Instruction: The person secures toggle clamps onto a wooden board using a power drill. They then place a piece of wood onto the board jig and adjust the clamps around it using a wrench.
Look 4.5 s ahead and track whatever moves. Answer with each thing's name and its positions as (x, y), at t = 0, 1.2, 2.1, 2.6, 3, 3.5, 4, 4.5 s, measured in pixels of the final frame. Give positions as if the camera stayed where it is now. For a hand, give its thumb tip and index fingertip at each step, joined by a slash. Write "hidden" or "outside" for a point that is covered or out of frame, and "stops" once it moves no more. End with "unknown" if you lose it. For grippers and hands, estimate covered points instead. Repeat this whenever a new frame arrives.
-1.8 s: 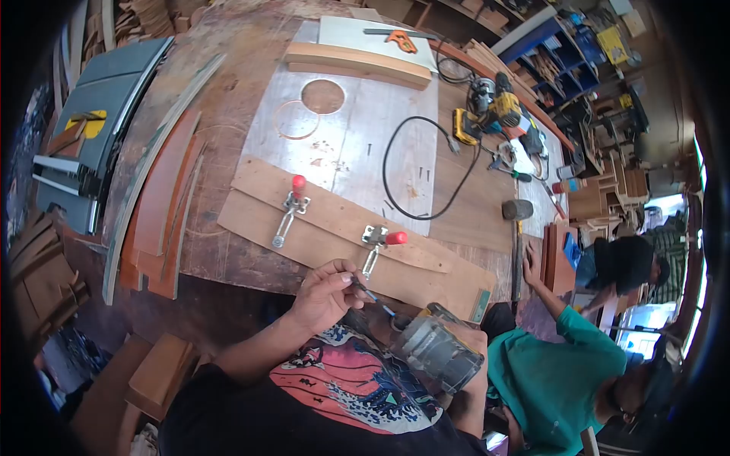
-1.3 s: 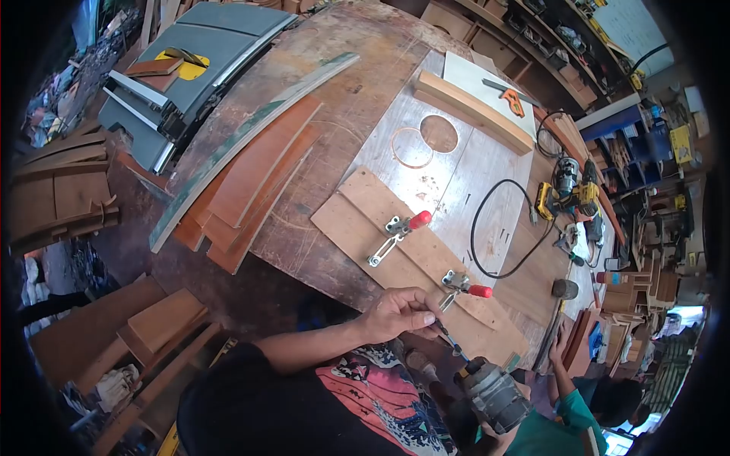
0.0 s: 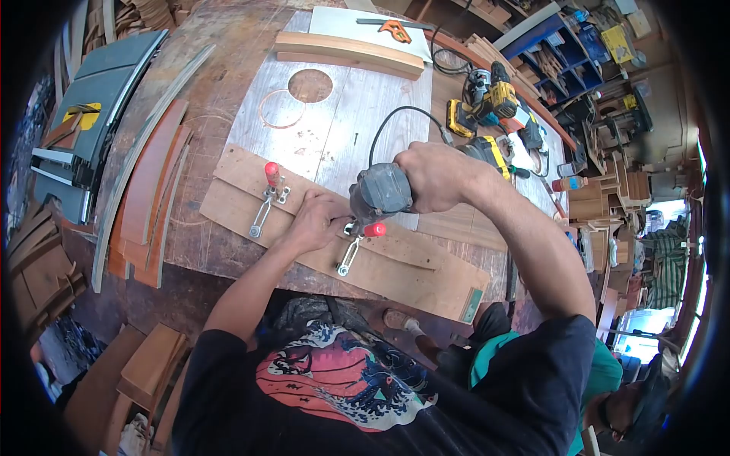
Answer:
grey and yellow cordless drill: (399, 186) (401, 185) (502, 223) stops
long green wooden strip: (135, 154) (135, 154) (135, 154) (135, 154) (135, 154) (135, 176) (153, 136) (155, 128)
left hand: (345, 220)/(350, 216) (340, 213)/(345, 204) (297, 285)/(287, 267) (301, 305)/(275, 279) (162, 352)/(136, 345) (83, 353)/(70, 341) (44, 294)/(39, 287) (42, 249)/(41, 239)
right hand: (420, 196)/(412, 184) (412, 197)/(402, 187) (488, 220)/(500, 207) (492, 222)/(504, 215) (426, 297)/(454, 284) (92, 295)/(103, 288) (108, 235)/(108, 234) (142, 270)/(157, 277)

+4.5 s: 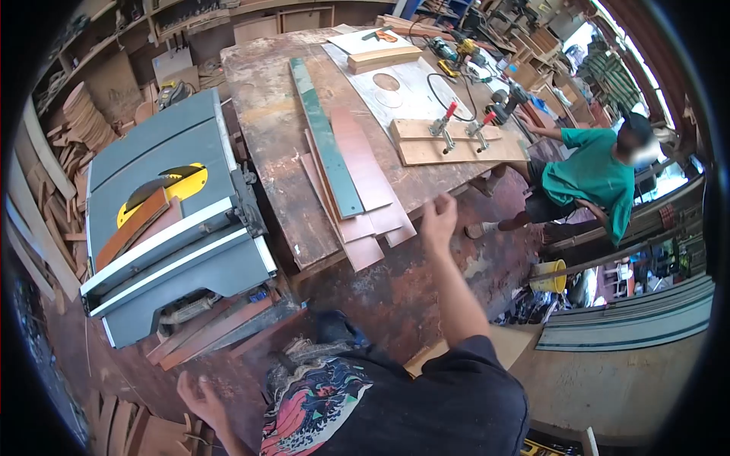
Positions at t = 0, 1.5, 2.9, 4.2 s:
wooden jig board with toggle clamps: (460, 142) (393, 289) (46, 310) (54, 270)
red-handled toggle clamp: (443, 125) hidden hidden (52, 258)
red-handled toggle clamp: (479, 130) (459, 348) hidden (29, 264)
rectangular reddish-brown wood piece: (132, 227) (132, 227) (132, 227) (102, 138)
left hand: (199, 379)/(184, 372) (216, 448)/(212, 447) (60, 341)/(58, 336) (79, 151)/(91, 130)
right hand: (427, 199)/(439, 195) (464, 318)/(464, 333) (52, 339)/(51, 335) (36, 256)/(42, 265)

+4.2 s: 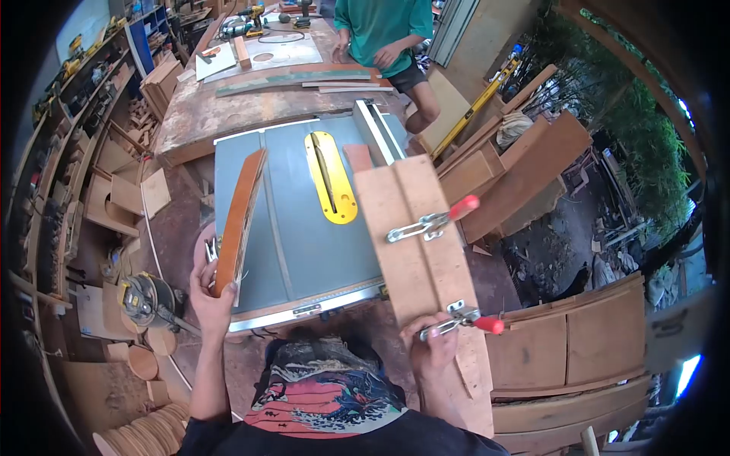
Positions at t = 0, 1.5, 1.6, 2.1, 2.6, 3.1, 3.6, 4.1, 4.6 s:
wooden jig board with toggle clamps: (431, 285) (407, 321) (401, 306) (402, 284) (393, 282) stops
red-handled toggle clamp: (432, 222) (395, 261) (390, 242) (388, 211) (383, 216) (385, 217) (387, 218) (383, 219) (382, 221)
red-handled toggle clamp: (459, 320) (415, 334) (409, 317) (407, 286) (405, 289) stops
tapered reddish-brown wood piece: (358, 158) (360, 143) (354, 162) (348, 212) (338, 260) (345, 268) (344, 260) (340, 252) (338, 250)
left hand: (231, 284)/(204, 261) (368, 187)/(386, 176) (358, 213)/(378, 201) (361, 277)/(371, 265) (345, 327)/(357, 313) (361, 346)/(362, 335) (355, 338)/(370, 332) (351, 318)/(370, 311) (356, 285)/(335, 255)
right hand: (433, 330)/(437, 315) (397, 339)/(399, 331) (393, 320)/(394, 314) (392, 285)/(385, 287) (388, 289)/(382, 291) (388, 291)/(387, 288) (411, 310)/(423, 301) (428, 321)/(436, 320) (429, 323)/(435, 326)

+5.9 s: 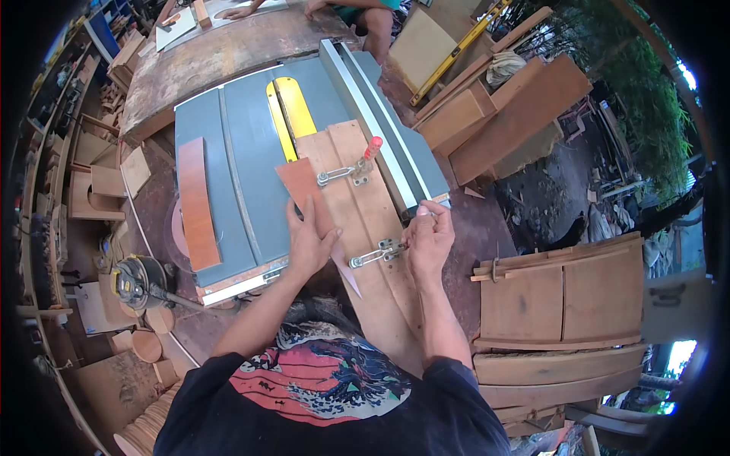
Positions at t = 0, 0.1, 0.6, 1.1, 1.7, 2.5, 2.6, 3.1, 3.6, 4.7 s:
tapered reddish-brown wood piece: (310, 199) (309, 199) (309, 198) (325, 191) (323, 190) (324, 190) (325, 190) (324, 191) (325, 190) (210, 151)
left hand: (337, 230)/(305, 195) (337, 232)/(305, 196) (337, 232)/(306, 197) (344, 221)/(319, 193) (343, 219)/(317, 192) (342, 220)/(316, 192) (344, 221)/(318, 193) (343, 220)/(317, 191) (344, 219)/(317, 190) (204, 181)/(177, 170)
right hand: (418, 208)/(418, 204) (408, 212)/(409, 204) (377, 134)/(379, 128) (382, 151)/(400, 129) (384, 155)/(396, 144) (427, 296)/(445, 271) (413, 319)/(436, 289) (402, 322)/(431, 290) stops

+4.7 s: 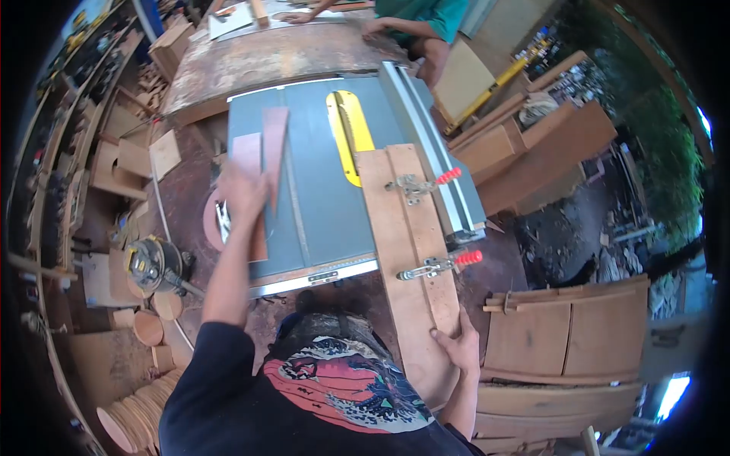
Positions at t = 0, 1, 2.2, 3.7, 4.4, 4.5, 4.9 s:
rectangular reddish-brown wood piece: (248, 171) (374, 251) (387, 248) (380, 250) stops
left hand: (263, 176)/(234, 160) (369, 240)/(359, 223) (379, 217)/(373, 209) (375, 211)/(364, 209) stops
right hand: (435, 334)/(462, 307) (437, 331)/(458, 304) (436, 330)/(459, 304) (455, 256)/(459, 254) (448, 259)/(453, 255) stops

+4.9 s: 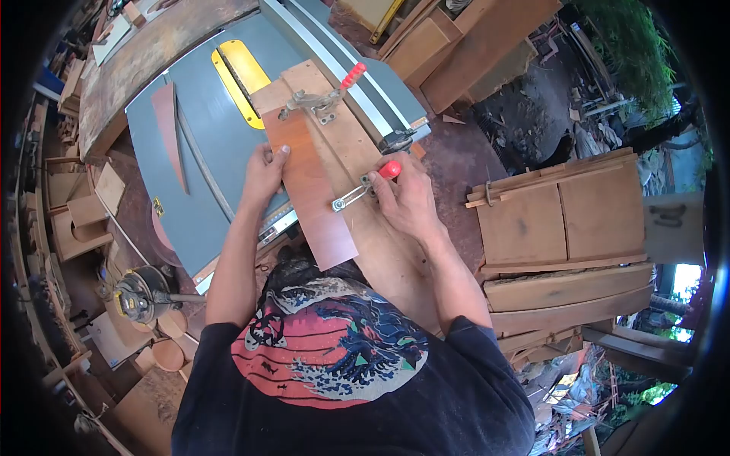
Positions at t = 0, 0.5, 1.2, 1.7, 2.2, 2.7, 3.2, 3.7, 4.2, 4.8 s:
rectangular reddish-brown wood piece: (308, 190) (307, 190) (313, 180) (302, 177) stops
left hand: (288, 146)/(279, 148) (286, 147)/(278, 148) (284, 146)/(274, 149) (341, 216)/(337, 202) (337, 212)/(333, 204) (337, 215)/(335, 200) (343, 215)/(338, 203) (343, 216)/(338, 202) (344, 218)/(332, 203) (338, 222)/(337, 213)
right hand: (377, 174)/(386, 170) (384, 167)/(392, 162) (383, 168)/(390, 160) (388, 163)/(399, 152) (345, 210)/(351, 206) (383, 171)/(390, 159) (382, 154)/(397, 154) (358, 206)/(362, 197) (377, 195)/(374, 176) (366, 198)/(361, 179)

